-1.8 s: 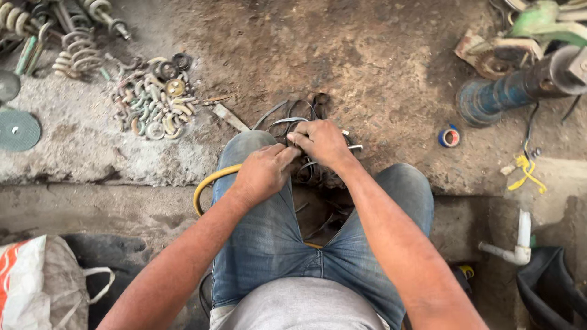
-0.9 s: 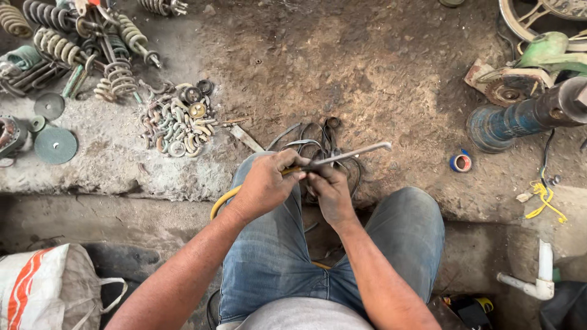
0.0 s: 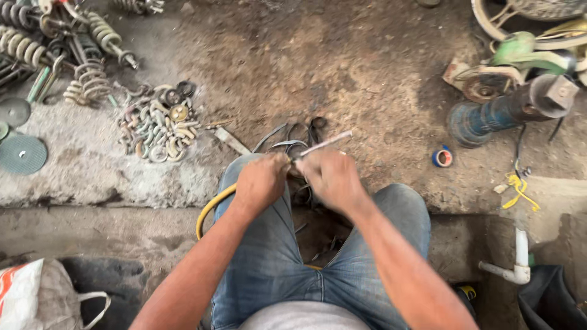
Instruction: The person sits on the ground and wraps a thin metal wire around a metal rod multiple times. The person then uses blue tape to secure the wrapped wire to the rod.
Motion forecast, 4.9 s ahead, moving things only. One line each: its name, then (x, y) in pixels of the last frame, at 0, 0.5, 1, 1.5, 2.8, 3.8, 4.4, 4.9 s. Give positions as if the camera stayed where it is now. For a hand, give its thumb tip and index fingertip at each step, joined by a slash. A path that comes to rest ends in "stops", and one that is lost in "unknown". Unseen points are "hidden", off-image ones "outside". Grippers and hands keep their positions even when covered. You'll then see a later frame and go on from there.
metal rod with yellow hose attached: (310, 149) (309, 173) (327, 185) (330, 150) (314, 183) (289, 170) (314, 176) (334, 174)
long thin dark gray rubber strip: (295, 160) (302, 164) (353, 170) (306, 161) (333, 174) (294, 164) (321, 169) (314, 177)
left hand: (288, 164)/(285, 164) (294, 183)/(307, 172) (296, 194)/(306, 183) (297, 172)/(300, 154) (289, 190)/(291, 182) (288, 175)/(283, 170) (292, 185)/(296, 180) (301, 192)/(302, 177)
right hand: (302, 164)/(311, 167) (297, 149)/(304, 148) (380, 172)/(375, 165) (301, 165)/(293, 162) (366, 178)/(357, 164) (295, 166)/(307, 173) (331, 176)/(328, 160) (319, 179)/(317, 158)

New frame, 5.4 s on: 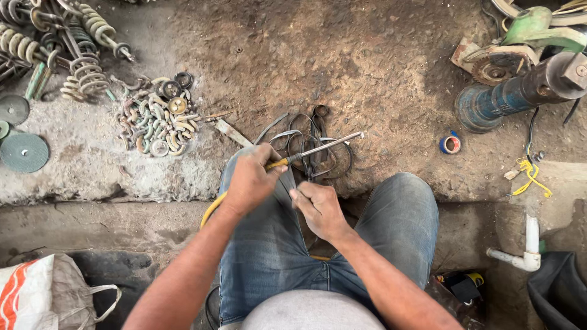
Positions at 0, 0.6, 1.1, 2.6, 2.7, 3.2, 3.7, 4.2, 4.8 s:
metal rod with yellow hose attached: (310, 152) (299, 167) (317, 185) (310, 145) (310, 147) (297, 137) (305, 188) (300, 178) (327, 167)
long thin dark gray rubber strip: (293, 179) (288, 160) (363, 159) (295, 157) (295, 159) (289, 173) (292, 167) (334, 169) (309, 174)
left hand: (286, 166)/(276, 160) (288, 179)/(291, 168) (289, 192)/(287, 184) (284, 167)/(281, 157) (284, 166)/(282, 158) (278, 152)/(270, 148) (294, 194)/(290, 189) (272, 189)/(270, 180) (296, 182)/(294, 170)
right hand: (292, 191)/(299, 203) (282, 154)/(294, 160) (408, 152)/(407, 141) (288, 164)/(284, 161) (292, 164)/(285, 168) (295, 188)/(298, 207) (283, 149)/(295, 153) (366, 173)/(365, 166) (298, 187)/(293, 192)

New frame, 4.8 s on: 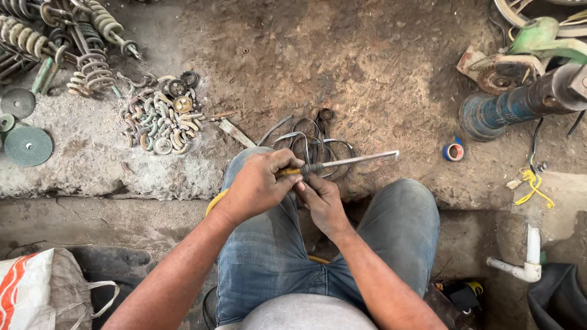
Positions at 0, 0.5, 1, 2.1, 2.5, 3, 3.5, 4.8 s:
metal rod with yellow hose attached: (330, 164) (314, 141) (307, 175) (312, 144) (313, 177) (302, 174) (350, 177) (310, 174)
long thin dark gray rubber strip: (310, 171) (297, 175) (291, 159) (291, 177) (307, 163) (311, 166) (325, 178) (301, 159)
left hand: (299, 179)/(296, 167) (284, 158)/(273, 154) (292, 186)/(297, 175) (284, 159)/(280, 146) (301, 184)/(294, 176) (282, 183)/(283, 178) (307, 191)/(303, 178) (299, 182)/(294, 177)
right hand: (298, 183)/(293, 188) (297, 197)/(308, 209) (281, 146)/(298, 152) (293, 194)/(291, 207) (299, 141)/(315, 148) (320, 168)/(325, 162) (319, 184)/(317, 163) (290, 140)/(304, 146)

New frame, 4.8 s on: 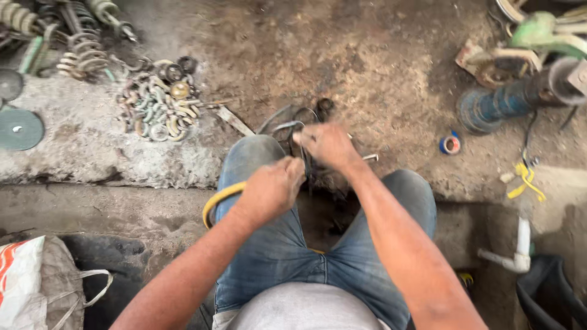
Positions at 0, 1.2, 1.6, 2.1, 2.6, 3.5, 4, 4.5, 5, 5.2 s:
metal rod with yellow hose attached: (312, 171) (338, 151) (318, 146) (304, 171) (311, 182) (334, 154) (325, 155) (323, 154) (326, 154) (324, 139)
long thin dark gray rubber strip: (304, 156) (306, 169) (291, 177) (291, 162) (353, 149) (314, 163) (303, 163) (300, 163) (305, 163) (300, 159)
left hand: (301, 179)/(296, 174) (299, 173)/(301, 157) (286, 156)/(277, 148) (291, 189)/(295, 172) (277, 195)/(273, 184) (291, 185)/(292, 160) (172, 139)/(189, 92) (286, 172)/(282, 158) (290, 178)/(286, 169) (290, 163)/(286, 156)
right hand: (292, 137)/(306, 143) (297, 180)/(288, 182) (288, 199)/(306, 205) (283, 157)/(296, 163) (404, 136)/(403, 129) (306, 168)/(298, 168) (296, 172)/(288, 169) (294, 171)/(289, 168) (300, 169)/(303, 179) (299, 175)/(302, 185)

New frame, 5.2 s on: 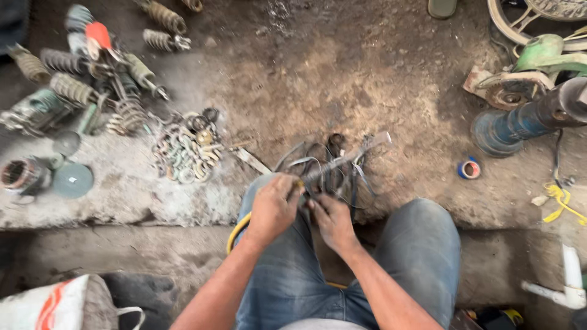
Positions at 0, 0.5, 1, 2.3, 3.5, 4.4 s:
metal rod with yellow hose attached: (330, 166) (324, 169) (316, 205) (334, 172) (306, 152) (314, 193)
long thin dark gray rubber strip: (309, 185) (305, 192) (304, 187) (313, 182) (291, 195) (321, 187)
left hand: (298, 189)/(295, 183) (296, 183)/(294, 180) (300, 210)/(307, 203) (301, 205)/(295, 183) (281, 168)/(273, 165) (293, 209)/(293, 197)
right hand: (309, 200)/(312, 210) (305, 210)/(321, 218) (300, 171)/(309, 171) (307, 188)/(305, 198) (295, 213)/(302, 226) (336, 193)/(345, 187)

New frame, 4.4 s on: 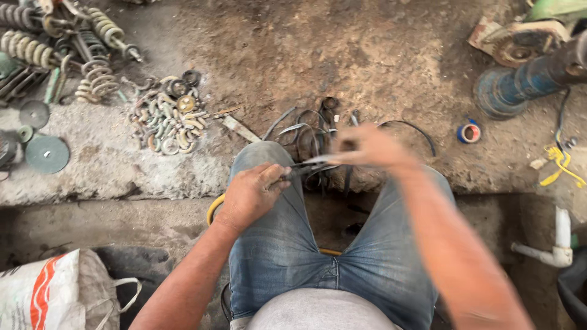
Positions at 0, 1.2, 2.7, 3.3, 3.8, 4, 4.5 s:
metal rod with yellow hose attached: (308, 168) (323, 144) (305, 167) (300, 165) (321, 157) (311, 150) (314, 146)
long thin dark gray rubber strip: (317, 160) (300, 156) (302, 159) (280, 172) (296, 168) (289, 164) (292, 164)
left hand: (287, 185)/(286, 173) (288, 171)/(282, 162) (281, 183)/(288, 168) (266, 186)/(269, 168) (286, 182)/(284, 164) (282, 178)/(280, 161) (287, 178)/(282, 159)
right hand: (333, 165)/(343, 159) (299, 164)/(300, 168) (303, 158)/(311, 153) (361, 157)/(357, 139) (286, 175)/(279, 165) (290, 172)/(281, 170) (296, 171)/(288, 169)

